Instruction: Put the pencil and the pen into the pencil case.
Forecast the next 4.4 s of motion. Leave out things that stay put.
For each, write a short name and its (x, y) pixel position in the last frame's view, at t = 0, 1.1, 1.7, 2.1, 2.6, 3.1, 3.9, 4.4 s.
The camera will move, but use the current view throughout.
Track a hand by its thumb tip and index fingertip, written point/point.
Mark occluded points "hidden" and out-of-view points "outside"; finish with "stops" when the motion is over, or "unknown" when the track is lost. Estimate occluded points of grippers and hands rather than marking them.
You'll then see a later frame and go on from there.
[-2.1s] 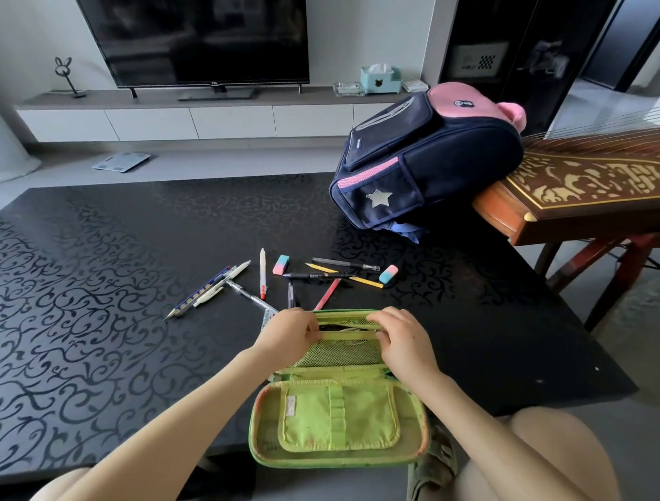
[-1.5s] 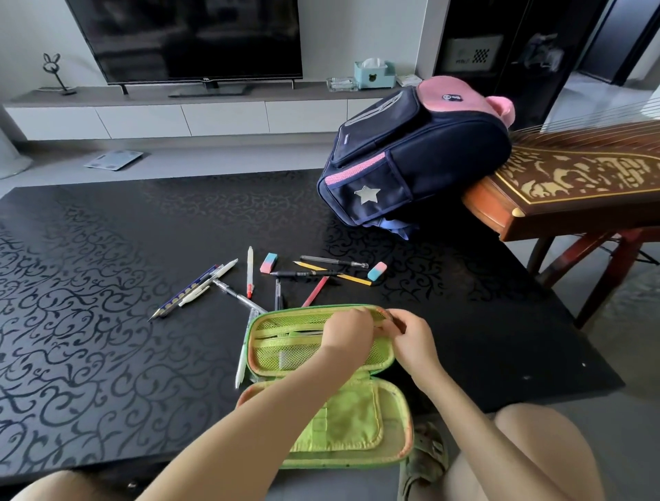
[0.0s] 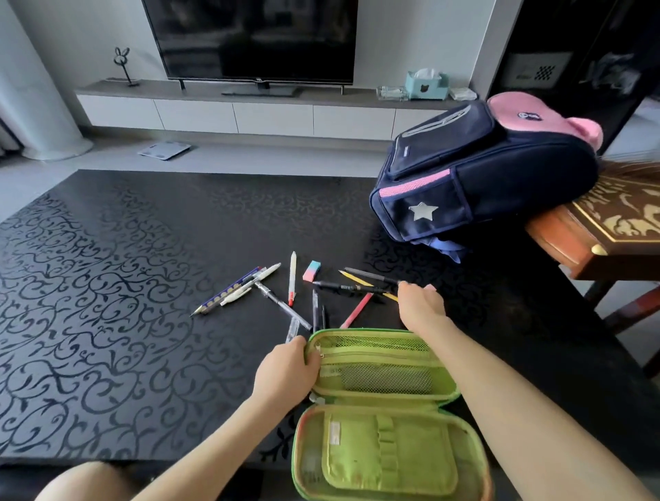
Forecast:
yellow pencil: (371, 287) (299, 429) (388, 429) (369, 432) stops
blue patterned pencil: (226, 291) (226, 291) (226, 291) (226, 291) (226, 298) (315, 389) (343, 359) (347, 437)
left hand: (315, 342)/(301, 357) (285, 433)/(290, 444) (378, 423)/(374, 410) (222, 313)/(218, 310) (221, 320)/(213, 320) (282, 401)/(283, 392) (338, 364)/(349, 380) (341, 434)/(342, 429)
right hand: (411, 306)/(406, 285) (426, 432)/(425, 427) (416, 420)/(414, 414) (384, 392)/(382, 402) (377, 396)/(375, 406) (377, 410)/(373, 386) (400, 454)/(390, 451) (432, 449)/(426, 451)

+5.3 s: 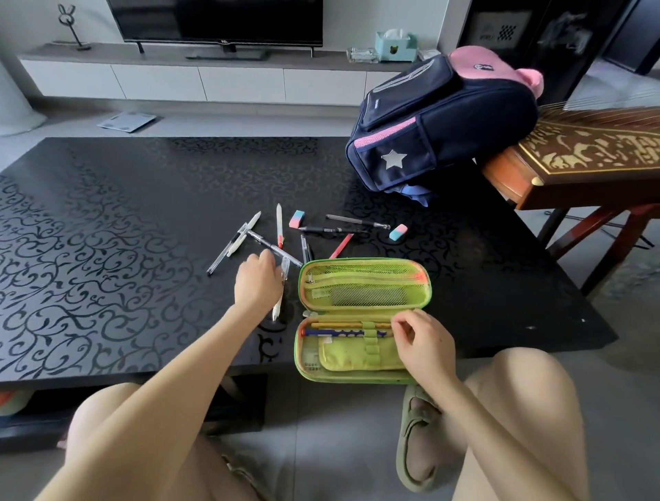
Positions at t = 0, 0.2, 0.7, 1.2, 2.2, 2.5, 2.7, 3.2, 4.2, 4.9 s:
clear gel pen with black grip: (274, 248) (274, 248) (279, 229) (278, 273) (351, 297) (328, 342) (335, 334) (371, 335) (346, 339) (346, 339)
clear gel pen with black grip: (227, 250) (227, 250) (227, 250) (227, 250) (227, 250) (227, 250) (227, 250) (227, 250) (222, 247) (356, 296)
left hand: (277, 266)/(270, 267) (293, 260)/(300, 253) (276, 255)/(278, 251) (247, 303)/(260, 297) (343, 306)/(347, 313) (310, 334)/(310, 342) (302, 335)/(313, 343) (362, 334)/(363, 333) (204, 269)/(203, 270) (339, 324)/(336, 321)
right hand: (396, 325)/(393, 327) (396, 326)/(393, 329) (397, 324)/(394, 330) (397, 324)/(392, 329) (386, 332)/(377, 319) (429, 334)/(426, 324) (424, 339)/(419, 332) (423, 341)/(417, 330) (359, 313)/(355, 302) (343, 300)/(339, 302)

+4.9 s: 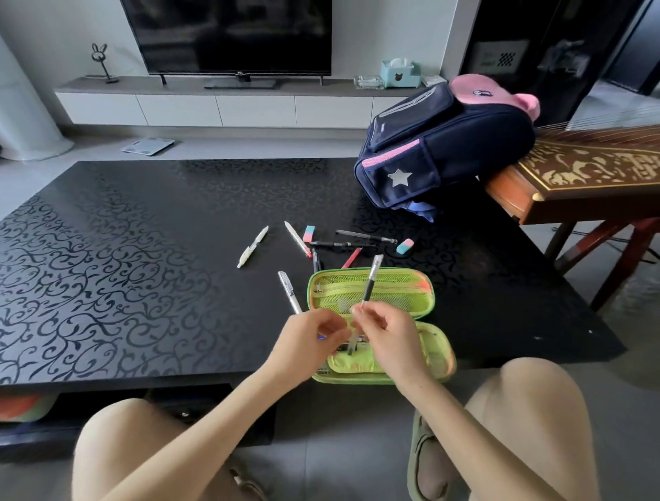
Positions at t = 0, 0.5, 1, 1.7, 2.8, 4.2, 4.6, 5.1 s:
clear gel pen with black grip: (365, 302) (359, 331) (349, 347) (363, 355) stops
red pen: (352, 258) (352, 258) (352, 258) (352, 258) (347, 285) (366, 361) (357, 361) (357, 361)
left hand: (349, 329)/(346, 326) (323, 326)/(326, 324) (315, 353)/(319, 347) (309, 307)/(312, 306) (333, 279)/(335, 283) (351, 362)/(339, 351) (285, 307)/(282, 309) (281, 288)/(271, 288)
right hand: (352, 306)/(349, 309) (399, 322)/(395, 323) (419, 338)/(419, 326) (404, 287)/(406, 278) (361, 282)/(360, 283) (417, 354)/(413, 351) (428, 316)/(433, 300) (321, 256)/(341, 268)

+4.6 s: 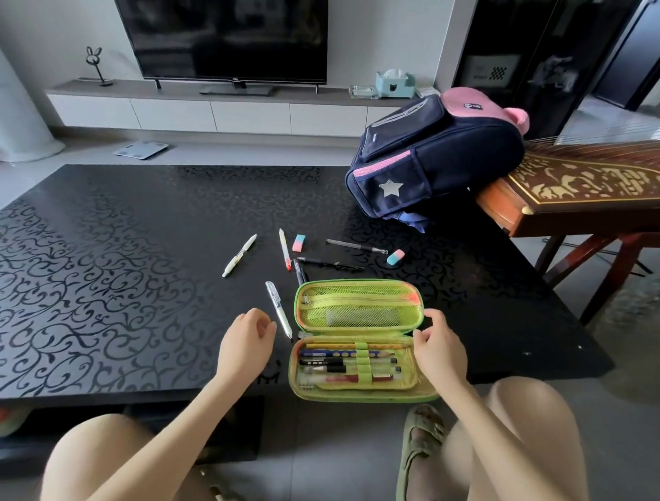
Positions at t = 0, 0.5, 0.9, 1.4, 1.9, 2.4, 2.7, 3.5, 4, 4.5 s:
white pen with clear cap: (279, 309) (272, 314) (249, 307) (318, 327) (359, 385) (347, 391) stops
pair of black and clear pens: (300, 273) (300, 273) (282, 279) (342, 236) (384, 319) (340, 365) (341, 353) (345, 368) stops
cream white pen: (239, 255) (239, 255) (239, 255) (239, 255) (239, 255) (239, 255) (239, 255) (239, 255) (234, 253) (315, 290)
black pen: (329, 264) (329, 264) (329, 264) (329, 264) (329, 264) (329, 264) (329, 264) (329, 264) (344, 242) (348, 234)
gray translucent pen: (357, 246) (357, 246) (357, 246) (357, 246) (357, 246) (357, 246) (357, 246) (357, 246) (346, 240) (352, 227)
left hand: (271, 320)/(268, 321) (268, 299)/(257, 299) (242, 291)/(238, 296) (306, 327)/(314, 320) (362, 379)/(365, 370) (291, 384)/(288, 378) (297, 371)/(305, 366) (227, 268)/(226, 264) (217, 266)/(218, 269) (288, 297)/(292, 296)
right hand: (418, 330)/(423, 313) (310, 267)/(330, 280) (281, 284)/(289, 278) (333, 234)/(338, 251) (375, 316)/(389, 329) (339, 365)/(333, 347) (335, 354)/(329, 335) (332, 259)/(334, 246) (360, 249)/(363, 238) (365, 244)/(367, 241)

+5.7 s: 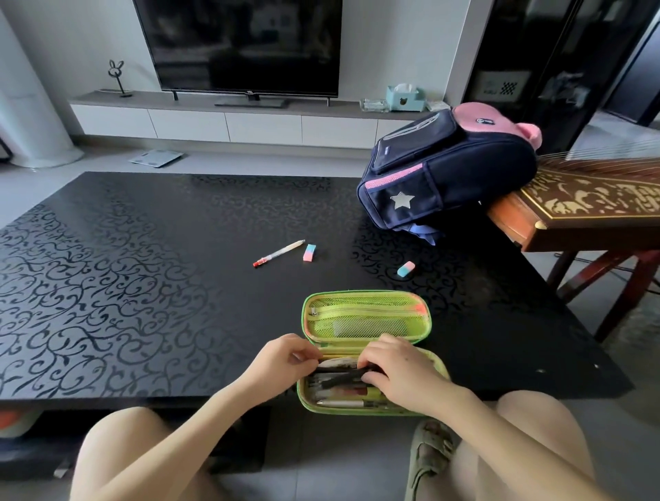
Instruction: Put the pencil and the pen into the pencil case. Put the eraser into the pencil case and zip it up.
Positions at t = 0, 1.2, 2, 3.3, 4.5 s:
cream white pen: (332, 369) (361, 369) stops
black pen: (351, 376) (355, 357) stops
white pen with red end: (279, 253) (279, 253) (252, 251) (368, 343) hidden
pink and blue eraser: (309, 252) (309, 252) (302, 245) (455, 334) (428, 368)
pink and blue eraser: (406, 269) (406, 269) hidden (454, 344) (428, 376)
left hand: (315, 361)/(323, 355) (264, 277)/(265, 271) (251, 267)/(254, 272) (348, 346)/(359, 340) (376, 373)/(373, 336)
right hand: (357, 366)/(353, 358) (375, 284)/(371, 271) (303, 252)/(312, 241) (457, 341)/(454, 341) (429, 370)/(443, 396)

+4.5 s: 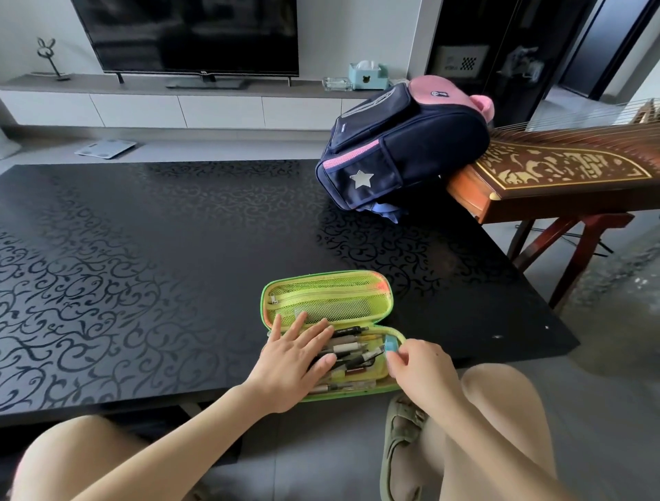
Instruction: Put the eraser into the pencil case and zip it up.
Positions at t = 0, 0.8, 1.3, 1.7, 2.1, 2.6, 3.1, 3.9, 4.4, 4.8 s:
green pencil case: (332, 333) (332, 333) (336, 339) (315, 300) (317, 314) (316, 314) (316, 314) (314, 318) (318, 327) (322, 326)
pink and blue eraser: (391, 344) (389, 357) (394, 349) (394, 349) hidden hidden hidden hidden hidden hidden
pink and blue eraser: (391, 352) (391, 371) (392, 369) (392, 369) hidden hidden hidden hidden hidden hidden
left hand: (333, 355)/(333, 318) (341, 363)/(338, 316) (275, 295)/(273, 284) (254, 282)/(257, 265) (262, 361)/(281, 329) (255, 311)/(266, 302) (262, 278)/(276, 296) (234, 362)/(241, 370) (255, 317)/(257, 326) (283, 376)/(305, 298)
right hand: (390, 346)/(403, 370) (382, 353)/(382, 344) (378, 284)/(381, 279) (374, 262)/(373, 252) (407, 353)/(383, 315) (289, 350)/(282, 294) (284, 351)/(285, 295) (289, 357)/(288, 303) (321, 357)/(319, 343) (289, 359)/(296, 377)

